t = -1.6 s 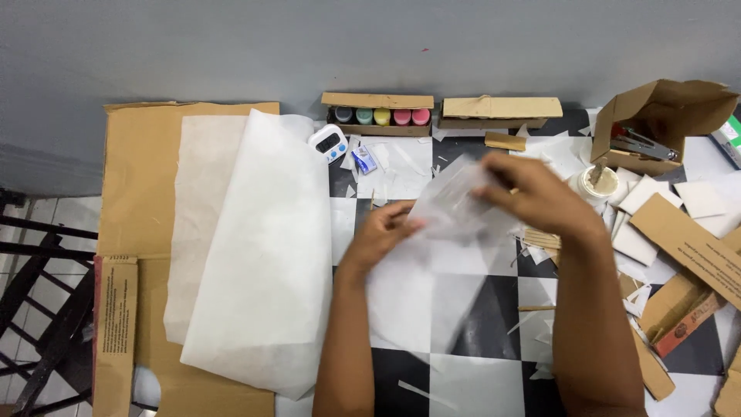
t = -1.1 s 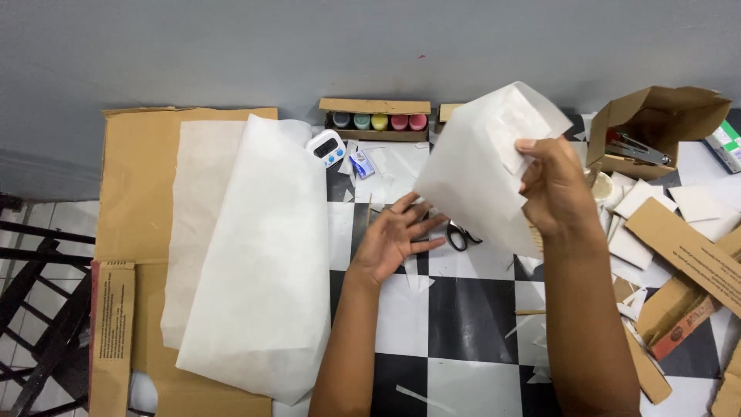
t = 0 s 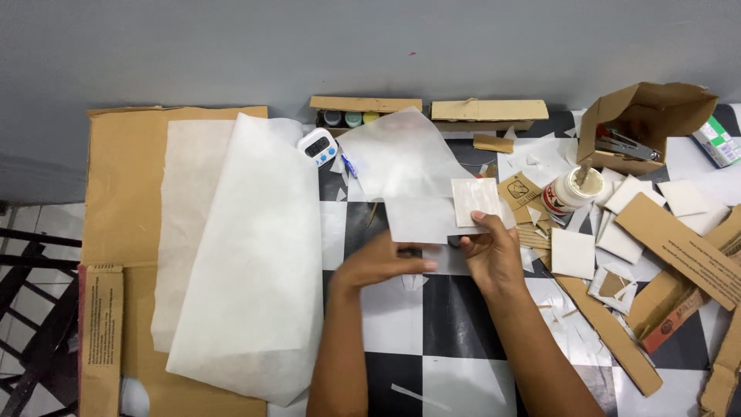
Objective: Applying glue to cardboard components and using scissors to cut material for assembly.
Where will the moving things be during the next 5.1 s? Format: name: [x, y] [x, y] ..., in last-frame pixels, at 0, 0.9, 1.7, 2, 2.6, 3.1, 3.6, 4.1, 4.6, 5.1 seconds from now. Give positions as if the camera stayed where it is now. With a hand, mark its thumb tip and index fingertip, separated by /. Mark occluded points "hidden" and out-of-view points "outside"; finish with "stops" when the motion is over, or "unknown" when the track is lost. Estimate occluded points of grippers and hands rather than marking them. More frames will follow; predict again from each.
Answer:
translucent white paper sheet: [415, 176] [413, 181] [409, 185] [409, 185] [440, 166] [445, 154] [442, 151] stops
small cardboard square with one white face: [476, 202] [454, 209] [440, 213] [439, 212] [440, 215] [431, 210] [426, 209] [421, 207] stops
left hand: [440, 267]/[439, 239] [440, 220]/[432, 184] [439, 210]/[425, 184] [436, 209]/[422, 182] [436, 211]/[424, 182] [431, 208]/[417, 184] [426, 207]/[414, 184] [423, 202]/[410, 179] stops
right hand: [472, 214]/[479, 207] [457, 206]/[464, 202] [446, 210]/[453, 206] [445, 209]/[451, 207] [495, 147]/[486, 138] [489, 143]/[487, 133] [475, 150]/[477, 136] [446, 207]/[452, 192] [446, 206]/[452, 191] [455, 208]/[458, 197]

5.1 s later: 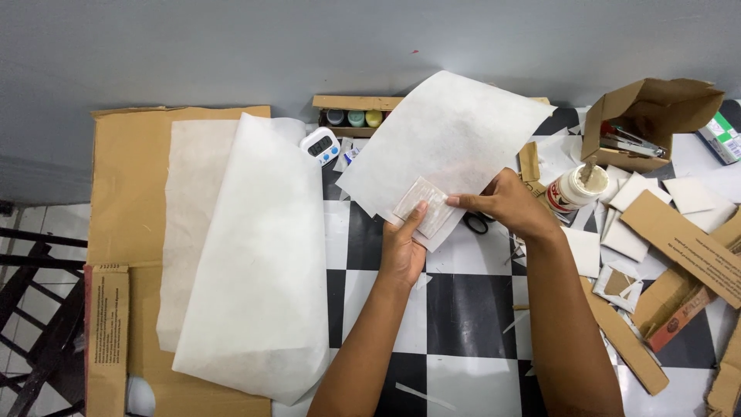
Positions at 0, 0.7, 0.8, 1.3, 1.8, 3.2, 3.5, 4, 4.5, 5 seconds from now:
translucent white paper sheet: [442, 151] [441, 151] [441, 150] [441, 145] [438, 148] [428, 150] stops
small cardboard square with one white face: [425, 207] [424, 208] [423, 207] [421, 203] [420, 205] [411, 204] [411, 204] [411, 203] [414, 204] [416, 205]
black-handled scissors: [476, 219] [476, 219] [476, 219] [476, 219] [480, 215] [471, 234] [468, 231] [467, 229] [464, 225] [463, 223]
left hand: [426, 202]/[413, 182] [426, 203]/[414, 184] [425, 203]/[412, 182] [420, 199]/[406, 178] [424, 198]/[406, 177] [412, 197]/[402, 174] [411, 197]/[402, 177] [409, 197]/[400, 177] [413, 199]/[404, 179] [416, 200]/[406, 180]
right hand: [460, 209]/[463, 198] [458, 207]/[460, 197] [461, 205]/[462, 195] [489, 166]/[489, 157] [483, 226]/[483, 203] [481, 259]/[465, 221] [482, 257]/[466, 221] [478, 256]/[469, 221] [475, 253]/[468, 217] [471, 249]/[463, 213]

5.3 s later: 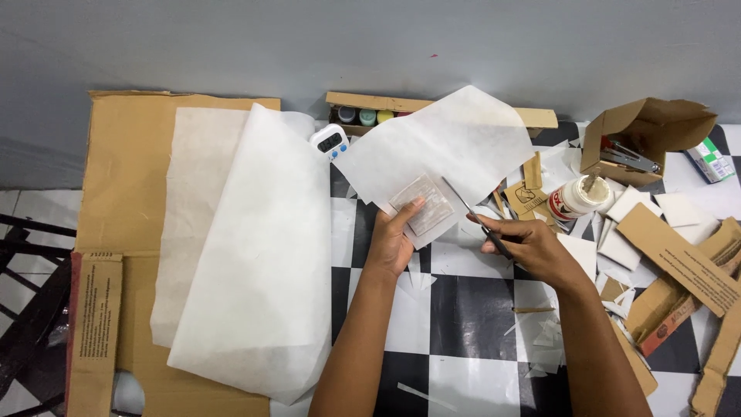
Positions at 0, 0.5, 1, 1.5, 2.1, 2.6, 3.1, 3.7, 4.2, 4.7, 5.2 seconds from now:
translucent white paper sheet: [438, 152] [438, 152] [439, 151] [438, 152] [439, 153] [439, 152] [441, 153] [446, 201] [437, 199] [439, 195] [434, 189]
small cardboard square with one white face: [423, 205] [423, 206] [426, 207] [427, 208] [429, 210] [430, 210] [429, 210] [424, 246] [427, 254] [421, 252] [415, 248]
black-handled scissors: [480, 221] [478, 218] [476, 214] [475, 212] [476, 209] [476, 208] [478, 209] [544, 258] [531, 247] [518, 236] [501, 228]
left hand: [423, 201]/[412, 179] [424, 201]/[414, 179] [426, 202]/[414, 180] [426, 202]/[412, 180] [431, 203]/[417, 181] [432, 203]/[422, 183] [432, 205]/[422, 184] [426, 243]/[429, 234] [428, 252]/[441, 235] [424, 250]/[450, 232] [416, 244]/[438, 235]
right hand: [478, 250]/[471, 216] [477, 245]/[472, 214] [479, 243]/[473, 213] [480, 238]/[473, 211] [479, 233]/[473, 205] [478, 234]/[471, 203] [479, 237]/[473, 204] [570, 296]/[528, 264] [562, 279]/[546, 278] [544, 262]/[493, 243] [520, 252]/[477, 230]

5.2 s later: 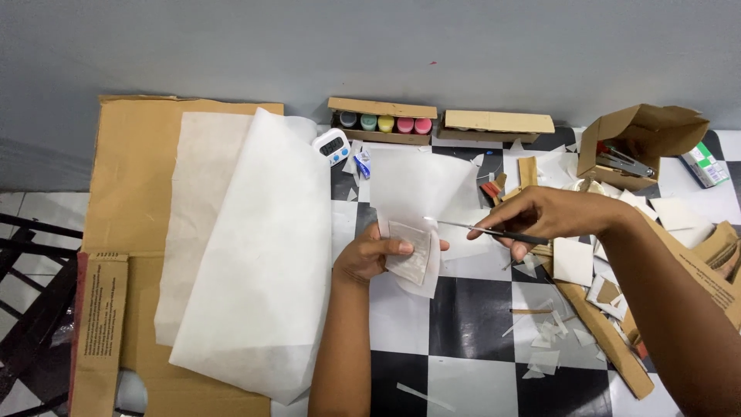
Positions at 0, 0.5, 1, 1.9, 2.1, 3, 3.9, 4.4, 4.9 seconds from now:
black-handled scissors: [493, 233] [487, 228] [495, 223] [492, 223] [494, 224] [498, 219] [491, 216] [485, 214] [477, 213]
left hand: [410, 248]/[432, 239] [412, 246]/[430, 236] [407, 233]/[401, 230] [417, 242]/[428, 215] [415, 243]/[424, 220] [417, 241]/[423, 223] [412, 244]/[432, 234] [413, 244]/[436, 232] [414, 244]/[431, 222]
right hand: [511, 256]/[471, 234] [512, 257]/[474, 234] [513, 249]/[482, 231] [515, 249]/[476, 237] [518, 250]/[482, 234] [517, 247]/[487, 227] [518, 241]/[491, 218] [509, 233]/[484, 218] [504, 227]/[475, 214]

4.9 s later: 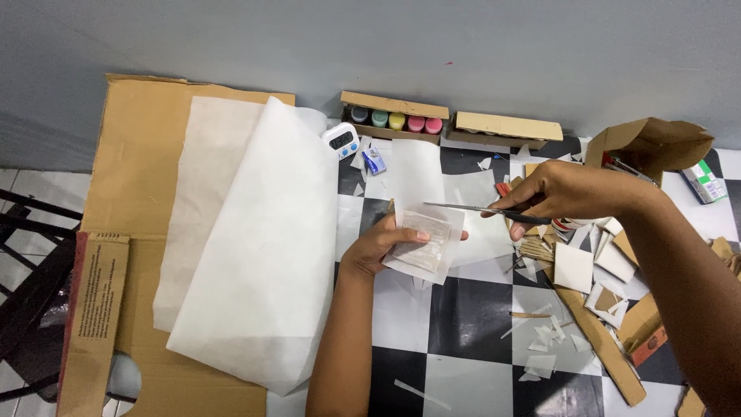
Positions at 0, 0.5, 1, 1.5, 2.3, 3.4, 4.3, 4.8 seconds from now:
translucent white paper sheet: [442, 191] [438, 189] [432, 190] [428, 189] [428, 192] [524, 199] stops
small cardboard square with one white face: [423, 241] [424, 242] [425, 243] [424, 243] [425, 248] [463, 223] [452, 213] [458, 217]
black-handled scissors: [489, 211] [481, 209] [471, 210] [463, 208] [450, 205] [530, 199] [526, 203] [489, 234]
small square of white paper: hidden hidden hidden hidden [428, 247] [463, 224] [452, 212] [461, 209]
left hand: [426, 237]/[442, 218] [428, 237]/[444, 219] [429, 240]/[444, 222] [428, 240]/[440, 222] [430, 244]/[443, 226] [446, 218]/[446, 220] [444, 211]/[448, 208] [458, 210]/[446, 182]
right hand: [515, 226]/[487, 211] [506, 237]/[477, 212] [496, 235]/[469, 209] [487, 232]/[462, 208] [473, 230]/[448, 208] [472, 228]/[488, 210] [479, 227]/[490, 209] [470, 228]/[487, 213]

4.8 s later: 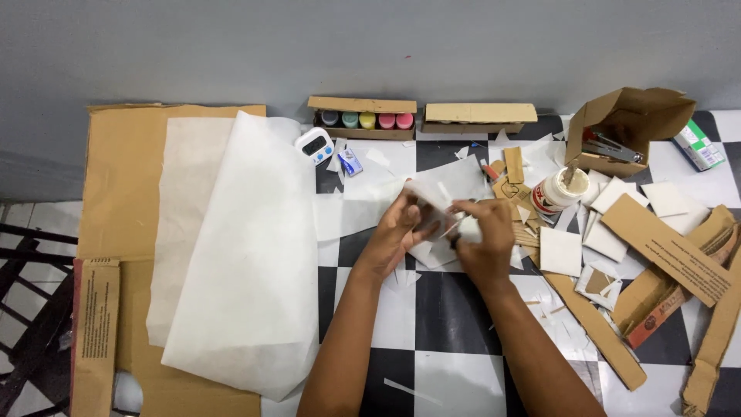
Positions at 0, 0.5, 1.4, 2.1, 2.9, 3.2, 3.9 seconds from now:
small cardboard square with one white face: [428, 211] [395, 200] [373, 189] [378, 192] [409, 199] [435, 161] [399, 178]
black-handled scissors: [454, 226] [449, 202] [462, 200] [441, 217] [433, 231] stops
small square of white paper: [431, 203] [394, 205] [374, 187] [377, 190] [400, 187] [363, 175] [385, 201]
left hand: [423, 204]/[417, 176] [392, 193]/[385, 181] [365, 182]/[358, 167] [366, 185]/[362, 174] [384, 187]/[393, 176] [344, 182]/[361, 170] [374, 187]/[383, 175]
right hand: [444, 220]/[458, 204] [433, 225]/[453, 185] [462, 231]/[472, 202] [456, 253]/[449, 219] [421, 210]/[415, 190] [447, 173]/[451, 165] [412, 189]/[424, 192]

